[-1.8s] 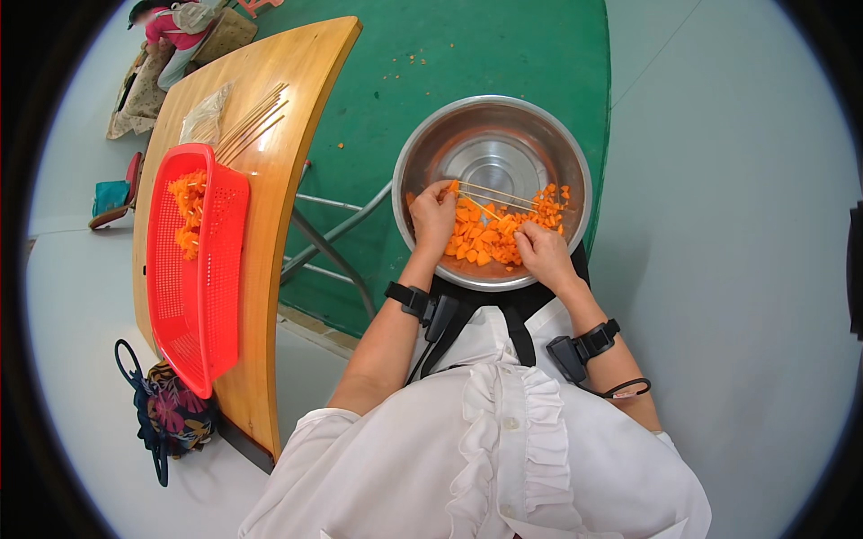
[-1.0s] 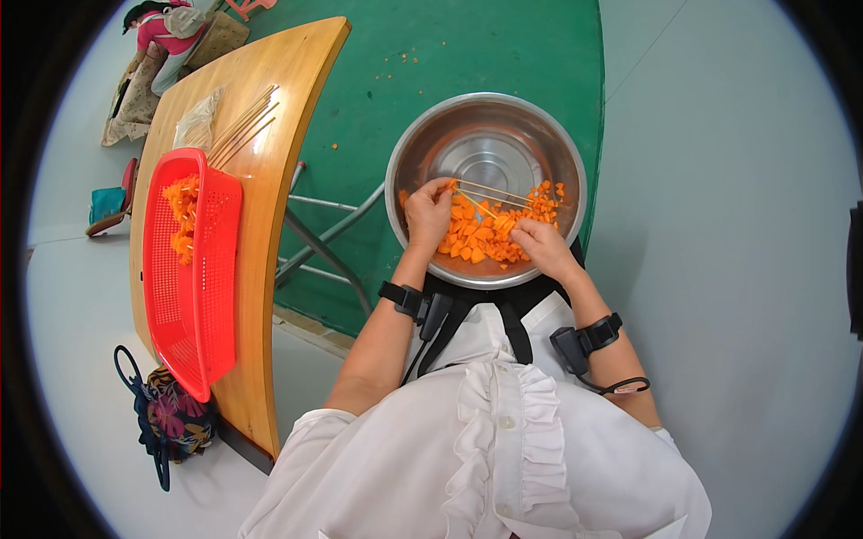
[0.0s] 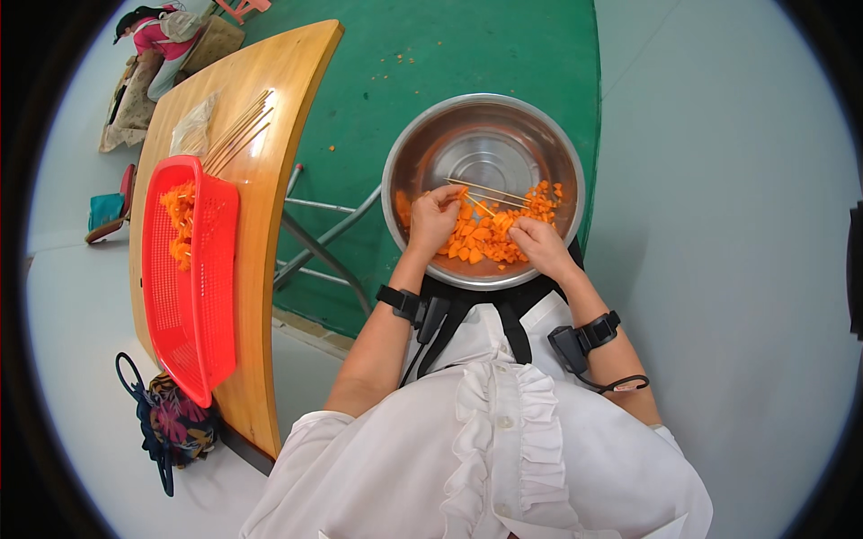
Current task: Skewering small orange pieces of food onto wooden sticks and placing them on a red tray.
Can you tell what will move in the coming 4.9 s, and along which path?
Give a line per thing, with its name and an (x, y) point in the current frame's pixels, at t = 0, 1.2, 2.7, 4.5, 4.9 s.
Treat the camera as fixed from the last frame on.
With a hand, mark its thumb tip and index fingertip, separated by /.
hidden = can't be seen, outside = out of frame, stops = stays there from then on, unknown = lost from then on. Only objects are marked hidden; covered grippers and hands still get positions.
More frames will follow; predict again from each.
wooden skewer with orange pieces: (492, 216) (501, 195) (490, 212) (495, 214) (499, 210)
orange carrot piece: (462, 193) (506, 202) hidden hidden hidden
orange carrot piece: hidden hidden (448, 182) (463, 191) (473, 194)
left hand: (453, 202)/(460, 189) (478, 211)/(479, 200) (447, 186)/(443, 179) (458, 193)/(461, 185) (468, 201)/(475, 190)
right hand: (512, 230)/(518, 239) (519, 217)/(519, 222) (513, 230)/(518, 237) stops

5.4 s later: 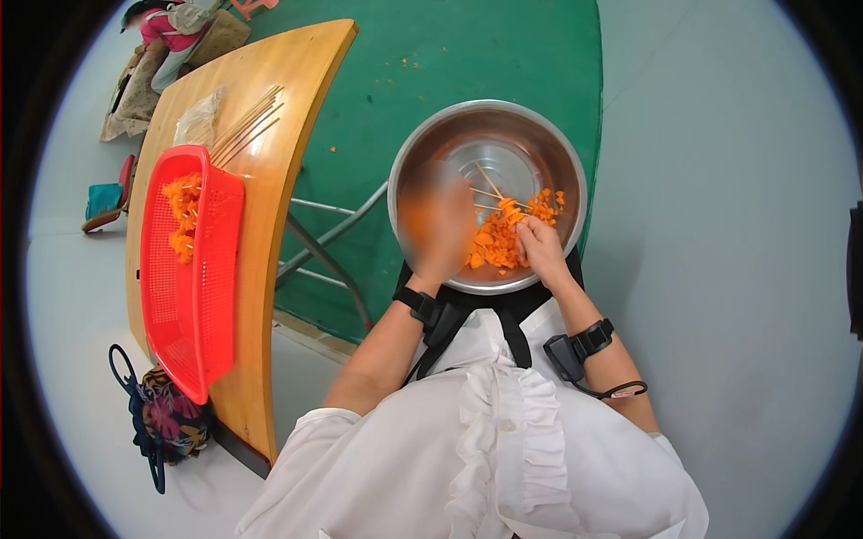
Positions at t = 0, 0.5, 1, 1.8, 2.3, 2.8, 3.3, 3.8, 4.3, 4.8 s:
wooden skewer with orange pieces: (504, 202) (512, 201) (502, 214) (490, 223) (492, 225) (494, 225) (498, 222) (500, 219) (511, 198) (510, 201)
orange carrot piece: hidden hidden (463, 197) (447, 190) (450, 192) (458, 193) (476, 205) (493, 213) (511, 197) (509, 199)
left hand: (469, 203)/(476, 193) (478, 235)/(478, 230) (464, 205)/(462, 197) (447, 197)/(445, 190) (446, 199)/(445, 190) (454, 199)/(454, 188) (467, 213)/(475, 198) (477, 225)/(493, 208) (463, 211)/(464, 199) (466, 218)/(465, 213)

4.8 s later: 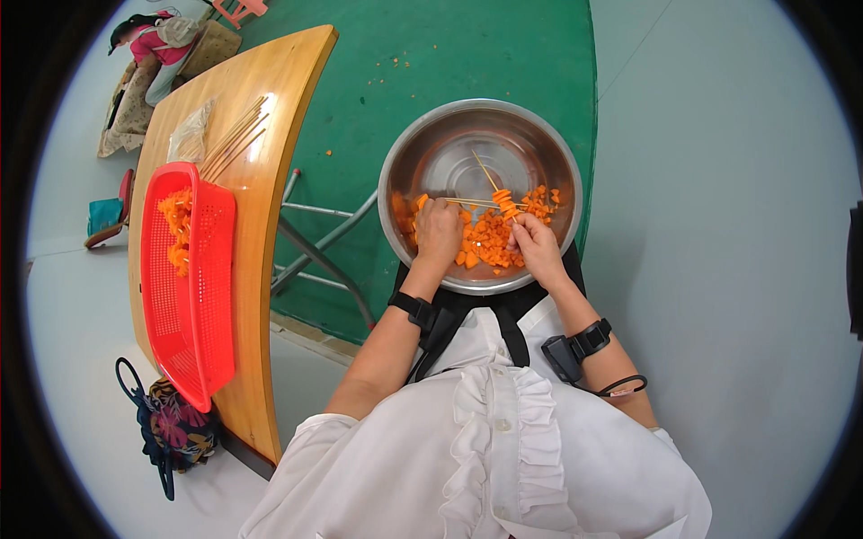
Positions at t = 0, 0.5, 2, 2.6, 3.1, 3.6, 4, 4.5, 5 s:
wooden skewer with orange pieces: (502, 198) (497, 204) (484, 227) (483, 226) (484, 228) (484, 228) (484, 229) (488, 221) (489, 220)
orange carrot piece: hidden hidden (437, 195) (437, 194) (437, 193) (439, 192) (440, 194) (458, 199) (477, 212)
left hand: (459, 218)/(458, 212) (441, 203)/(439, 198) (435, 199)/(435, 190) (435, 197)/(433, 191) (435, 197)/(434, 192) (435, 198)/(434, 195) (437, 198)/(436, 194) (447, 202)/(447, 197) (467, 213)/(471, 207)
right hand: (514, 224)/(510, 231) (511, 229)/(507, 235) (505, 242)/(507, 248) (504, 243)/(508, 249) (504, 243)/(507, 250) (502, 243)/(507, 251) (503, 243)/(505, 253) (502, 238)/(505, 243) (506, 232)/(507, 238)

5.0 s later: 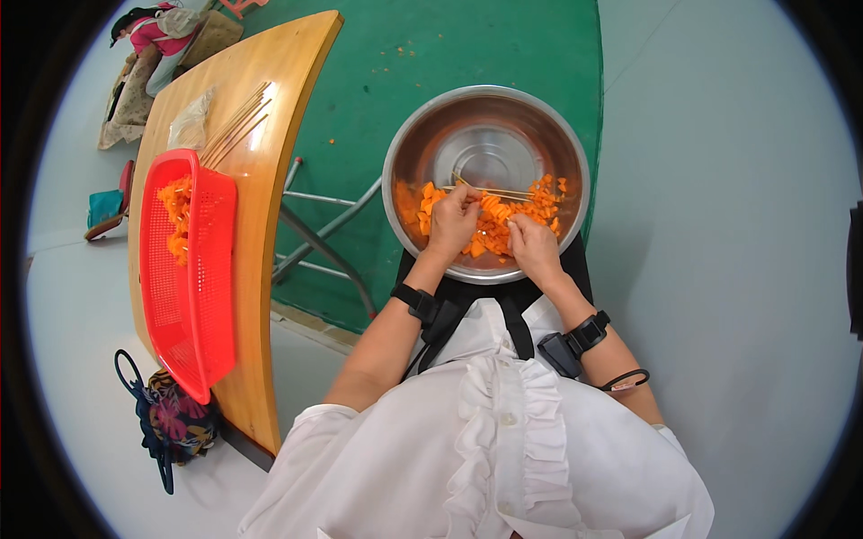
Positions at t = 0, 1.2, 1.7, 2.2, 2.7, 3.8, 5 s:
wooden skewer with orange pieces: (495, 209) (505, 193) (504, 194) (495, 205) (493, 211) (498, 208) (512, 190)
orange carrot piece: (483, 201) (502, 184) (499, 186) (491, 200) hidden hidden hidden
orange carrot piece: hidden hidden (475, 194) (450, 179) (447, 178) (477, 195) (505, 182)
left hand: (473, 202)/(477, 196) (485, 216)/(486, 212) (475, 199)/(470, 195) (451, 184)/(451, 176) (446, 183)/(445, 175) (468, 201)/(473, 185) (470, 206)/(468, 198)
right hand: (512, 222)/(512, 228) (521, 216)/(518, 222) (520, 216)/(517, 222) (518, 224)/(517, 226) (514, 229)/(515, 233) (513, 224)/(518, 230) (531, 213)/(530, 221)

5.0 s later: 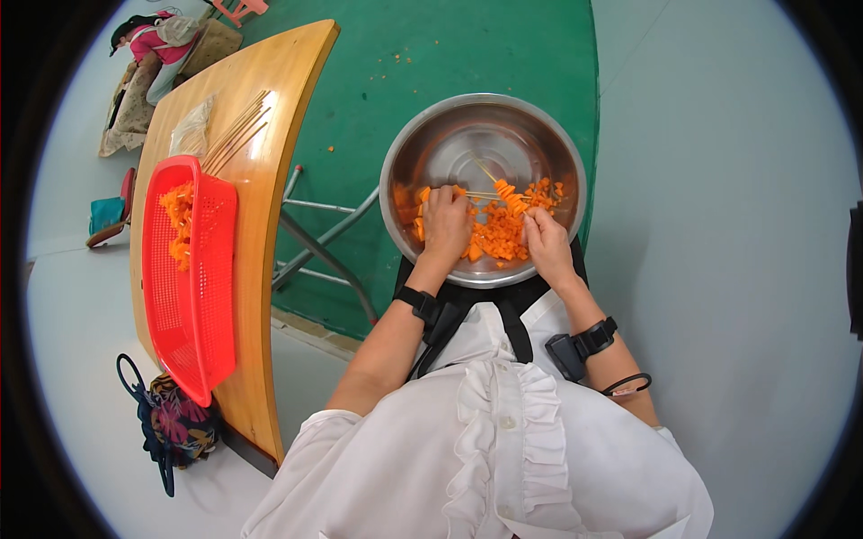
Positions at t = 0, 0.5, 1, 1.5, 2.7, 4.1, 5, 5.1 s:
wooden skewer with orange pieces: (508, 194) (492, 213) (492, 214) (492, 216) (497, 215) (501, 203) (498, 224) (501, 223)
orange carrot piece: hidden (444, 187) (445, 187) (447, 189) (473, 200) (492, 194) hidden hidden
left hand: (468, 211)/(465, 203) (444, 189)/(441, 179) (442, 190)/(441, 183) (443, 192)/(441, 184) (466, 204)/(469, 190) (453, 202)/(452, 195) (464, 211)/(461, 205) (464, 211)/(461, 206)
right hand: (528, 217)/(527, 225) (517, 229)/(522, 231) (517, 232)/(522, 235) (517, 232)/(521, 236) (515, 231)/(520, 238) (520, 226)/(522, 232) (512, 235)/(519, 239) (513, 235)/(520, 238)

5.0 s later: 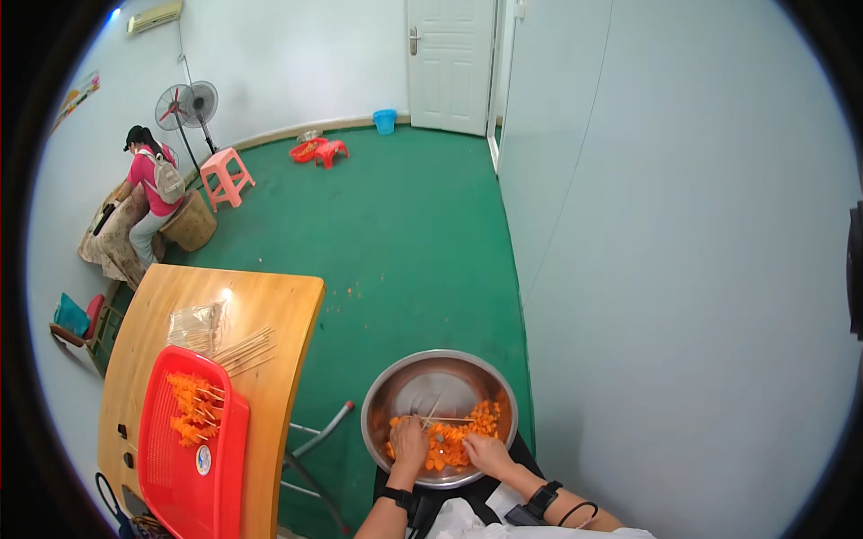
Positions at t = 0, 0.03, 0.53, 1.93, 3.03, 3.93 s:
wooden skewer with orange pieces: (452, 435) (454, 434) (455, 437) (472, 446) (461, 449) (441, 431)
left hand: (422, 429)/(419, 425) (422, 429)/(420, 425) (420, 424)/(421, 423) (430, 441)/(428, 440) (433, 467)/(428, 466) (428, 453)/(430, 447)
right hand: (464, 441)/(470, 443) (465, 441)/(471, 443) (470, 447)/(477, 447) (486, 458)/(491, 457) (476, 455)/(484, 456) (462, 434)/(460, 439)

